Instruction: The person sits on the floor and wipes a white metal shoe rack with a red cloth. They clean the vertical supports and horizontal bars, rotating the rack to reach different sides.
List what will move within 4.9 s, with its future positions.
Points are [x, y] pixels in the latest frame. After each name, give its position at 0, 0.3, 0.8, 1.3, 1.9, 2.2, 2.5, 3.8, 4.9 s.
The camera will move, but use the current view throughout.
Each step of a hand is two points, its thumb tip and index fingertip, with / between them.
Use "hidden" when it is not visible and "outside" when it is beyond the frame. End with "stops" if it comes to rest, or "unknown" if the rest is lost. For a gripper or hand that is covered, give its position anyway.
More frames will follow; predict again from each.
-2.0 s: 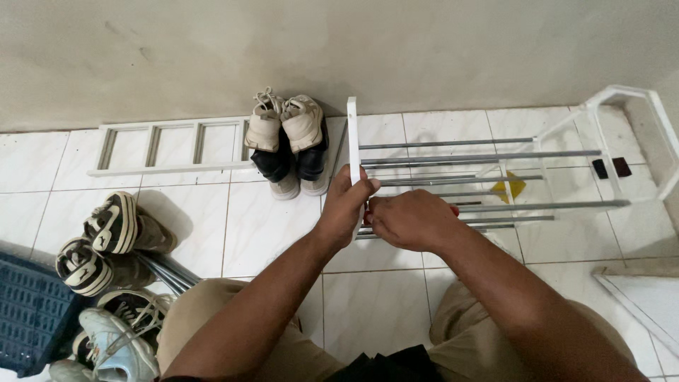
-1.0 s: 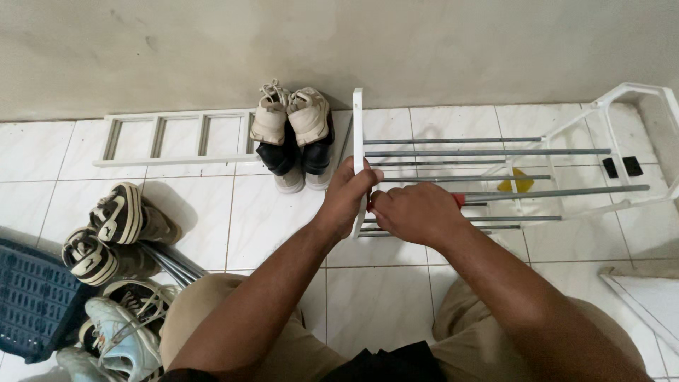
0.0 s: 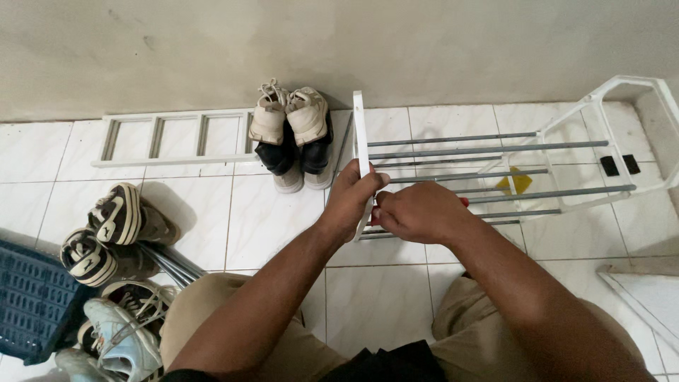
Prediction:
white shoe rack with gray metal bars: [488, 168] [490, 167] [482, 159] [485, 161] [478, 163] [481, 164] [478, 162] [479, 158] [454, 159]
red cloth: [463, 203] [461, 196] [459, 192] [400, 234] [457, 192] [460, 198] [455, 188] [471, 183] [527, 177]
gray metal rod: [504, 198] [502, 192] [500, 184] [502, 195] [503, 183] [504, 192] [504, 177] [508, 180] [501, 155]
left hand: [382, 178]/[374, 177] [379, 176]/[374, 174] [381, 176]/[377, 173] [383, 178]/[376, 176] [382, 173]/[378, 170] [383, 178]/[374, 178] [382, 175]/[374, 174] [393, 174]/[386, 175] [352, 152]/[351, 141]
right hand: [384, 216]/[392, 220] [380, 213]/[393, 213] [379, 212]/[391, 209] [378, 215]/[381, 218] [379, 210]/[389, 209] [379, 217]/[391, 217] [378, 206]/[386, 202] [394, 202]/[400, 198] [596, 173]/[622, 154]

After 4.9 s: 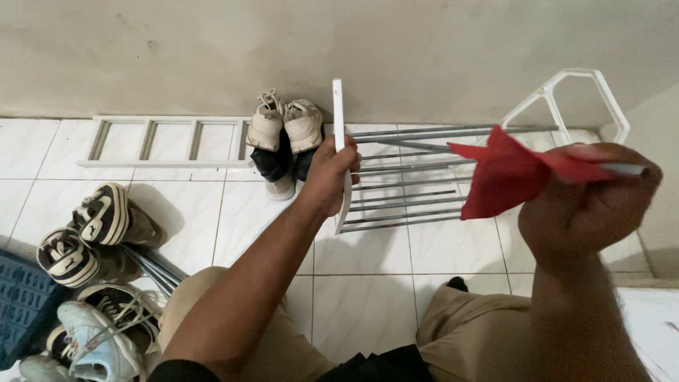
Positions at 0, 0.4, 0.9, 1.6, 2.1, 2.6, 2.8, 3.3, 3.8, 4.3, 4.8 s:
white shoe rack with gray metal bars: [446, 164] [423, 128] [405, 129] [416, 116] [407, 120] [404, 107] [408, 110] [439, 145] [458, 157] stops
red cloth: [509, 173] [555, 196] [535, 222] [330, 264] hidden hidden hidden [385, 203] [427, 139] [452, 117] [447, 120]
gray metal rod: [488, 154] [494, 163] [493, 215] [331, 217] hidden hidden hidden hidden hidden hidden hidden
left hand: [354, 154]/[352, 145] [320, 124]/[317, 120] [305, 113]/[306, 119] [319, 115]/[322, 114] [322, 133]/[328, 130] [313, 135]/[320, 130] [319, 138]/[327, 131] [350, 158]/[352, 148] [365, 167]/[361, 150] [366, 172]/[366, 153] [369, 174]/[371, 158]
right hand: [565, 168]/[585, 154] [641, 202]/[626, 176] [586, 181]/[583, 171] [340, 269]/[328, 269] [335, 247]/[331, 240] [312, 230]/[305, 212] [330, 254]/[322, 247] [391, 186]/[382, 178] [455, 128]/[444, 120] [476, 109]/[470, 98] [476, 99]/[470, 92]

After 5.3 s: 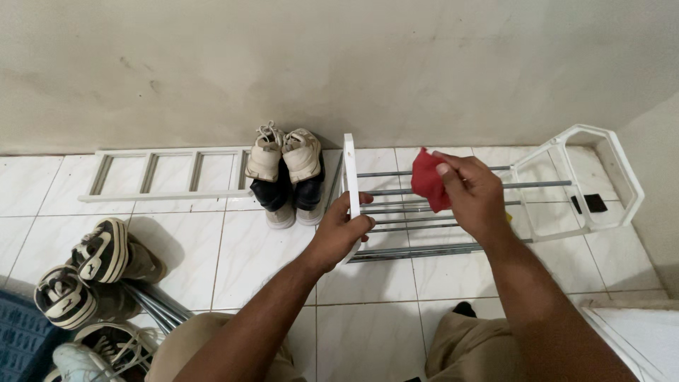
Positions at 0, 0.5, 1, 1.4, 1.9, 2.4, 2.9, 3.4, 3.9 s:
red cloth: [429, 178] [400, 186] [409, 195] [402, 205] [406, 191] [396, 200] [402, 191] [424, 197] [423, 208]
left hand: [371, 221]/[371, 200] [370, 221]/[372, 200] [371, 220]/[372, 202] [369, 221]/[370, 203] [369, 220]/[370, 202] [369, 223]/[349, 184] [371, 227]/[354, 189] [374, 225]/[354, 190] [345, 204]/[354, 214]
right hand: [443, 166]/[436, 156] [416, 188]/[406, 173] [423, 190]/[421, 188] [419, 196]/[416, 182] [423, 179]/[421, 174] [413, 193]/[411, 187] [419, 184]/[429, 190] [398, 205]/[393, 195] [387, 214]/[382, 205]

